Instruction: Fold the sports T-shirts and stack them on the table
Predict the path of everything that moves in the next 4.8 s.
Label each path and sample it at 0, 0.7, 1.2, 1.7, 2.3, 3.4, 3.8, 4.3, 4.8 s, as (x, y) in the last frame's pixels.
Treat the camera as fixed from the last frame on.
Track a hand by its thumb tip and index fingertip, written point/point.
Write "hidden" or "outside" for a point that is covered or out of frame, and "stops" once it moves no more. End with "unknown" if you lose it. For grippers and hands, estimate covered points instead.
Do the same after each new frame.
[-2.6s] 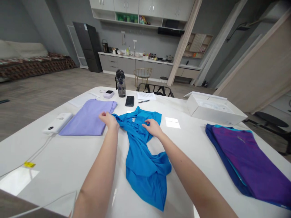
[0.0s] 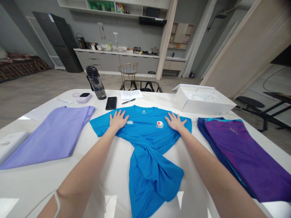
bright blue sports T-shirt: (148, 147) (150, 142) (150, 141) (150, 138) (151, 139) (140, 159) (140, 159) (147, 167) (149, 173)
left hand: (128, 115)/(125, 111) (129, 111)/(124, 107) (144, 121)/(142, 116) (145, 122)/(142, 116) (159, 148)/(163, 144) outside outside/(115, 212) outside/(127, 201) outside/(141, 193)
right hand: (166, 116)/(168, 113) (164, 111)/(167, 107) (163, 111)/(167, 107) (160, 118)/(161, 117) (167, 157)/(172, 154) (165, 210)/(159, 200) outside/(176, 216) outside/(189, 213) (188, 215)/(193, 210)

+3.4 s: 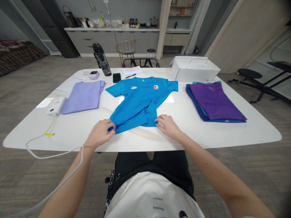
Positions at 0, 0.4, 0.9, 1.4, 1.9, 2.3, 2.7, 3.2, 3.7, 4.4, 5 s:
bright blue sports T-shirt: (142, 101) (142, 102) (146, 107) (147, 110) (148, 112) (148, 112) (147, 112) (147, 110) (147, 110) (147, 109) (148, 108)
left hand: (115, 129)/(116, 130) (132, 130)/(130, 128) (136, 130)/(136, 123) (145, 130)/(143, 118) (134, 106)/(128, 100) (137, 91)/(133, 88) (127, 85)/(123, 84) (123, 84)/(113, 83) (131, 84)/(128, 82) (133, 82)/(128, 80) (154, 84)/(152, 82)
right hand: (156, 124)/(154, 122) (163, 129)/(163, 128) (170, 129)/(170, 127) (169, 126)/(173, 126) (164, 105)/(168, 100) (156, 94)/(157, 90) (163, 83)/(165, 82) (168, 82)/(174, 82) (158, 83)/(162, 81) (156, 80)/(160, 78) (171, 83)/(171, 82)

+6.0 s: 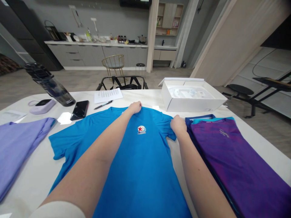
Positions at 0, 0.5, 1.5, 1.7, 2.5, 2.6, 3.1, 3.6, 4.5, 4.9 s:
bright blue sports T-shirt: (130, 157) (125, 158) (115, 161) (116, 162) (111, 166) (110, 166) (113, 171) (116, 177) (106, 200) (102, 212)
left hand: (140, 107)/(141, 106) (136, 103)/(137, 103) (112, 116)/(114, 115) (109, 113)/(109, 111) (97, 122)/(96, 119) (100, 124)/(101, 117) (114, 134)/(115, 123) (113, 134)/(115, 124) (121, 168)/(127, 158) (137, 180)/(142, 173)
right hand: (173, 120)/(175, 120) (157, 119)/(160, 123) (133, 103)/(133, 102) (136, 104)/(135, 103) (137, 104)/(136, 103) (136, 104)/(136, 101) (124, 122)/(127, 114) (122, 155)/(125, 140) (153, 198)/(156, 186) outside

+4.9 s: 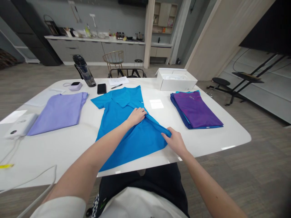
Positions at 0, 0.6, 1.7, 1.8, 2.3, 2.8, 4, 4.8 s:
bright blue sports T-shirt: (130, 124) (122, 125) (123, 127) (123, 128) (124, 126) (127, 125) (124, 125) (124, 112)
left hand: (144, 115)/(146, 115) (132, 140)/(141, 136) (136, 168)/(136, 165) (138, 168)/(137, 164) (136, 146)/(137, 136) (131, 116)/(131, 110) (98, 100)/(93, 100) (119, 79)/(117, 83)
right hand: (164, 133)/(165, 135) (141, 151)/(137, 150) (158, 161)/(155, 159) (156, 162)/(156, 160) (146, 143)/(147, 142) (139, 115)/(139, 114) (118, 94)/(116, 93) (119, 83)/(119, 84)

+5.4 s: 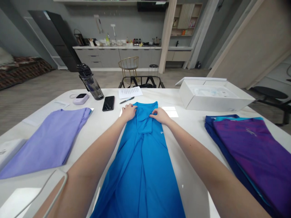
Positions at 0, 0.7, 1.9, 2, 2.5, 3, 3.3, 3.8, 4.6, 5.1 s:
bright blue sports T-shirt: (142, 153) (145, 154) (143, 173) (143, 174) (143, 172) (141, 185) (140, 188) (146, 197) (148, 184) (149, 187)
left hand: (135, 109)/(137, 107) (138, 111)/(139, 108) (140, 137)/(141, 127) (140, 137)/(141, 127) (137, 145)/(139, 138) outside/(103, 212) outside outside outside/(151, 204) outside/(154, 212)
right hand: (150, 115)/(152, 114) (160, 112)/(160, 110) (148, 128)/(149, 125) (147, 136)/(147, 131) (147, 160)/(148, 146) (133, 180)/(130, 174) (126, 182)/(124, 180) (152, 185)/(147, 184) (151, 202)/(146, 178) outside/(149, 191)

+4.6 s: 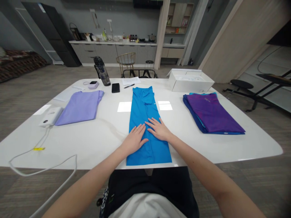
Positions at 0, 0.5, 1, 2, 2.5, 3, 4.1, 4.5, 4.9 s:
bright blue sports T-shirt: (146, 121) (147, 122) (147, 124) (145, 110) (145, 109) (145, 102) (144, 102) (144, 100) (144, 99)
left hand: (147, 139)/(148, 129) (149, 144)/(150, 132) (126, 145)/(136, 146) (136, 105)/(135, 106) (136, 102)/(135, 103) (134, 86)/(134, 88) (144, 94)/(142, 92) (139, 102)/(136, 97) (134, 110)/(132, 106)
right hand: (148, 129)/(145, 122) (151, 135)/(147, 126) (168, 143)/(167, 147) (160, 105)/(160, 109) (158, 105)/(159, 108) (157, 88)/(156, 91) (144, 93)/(145, 90) (150, 99)/(152, 96) (155, 109)/(157, 112)

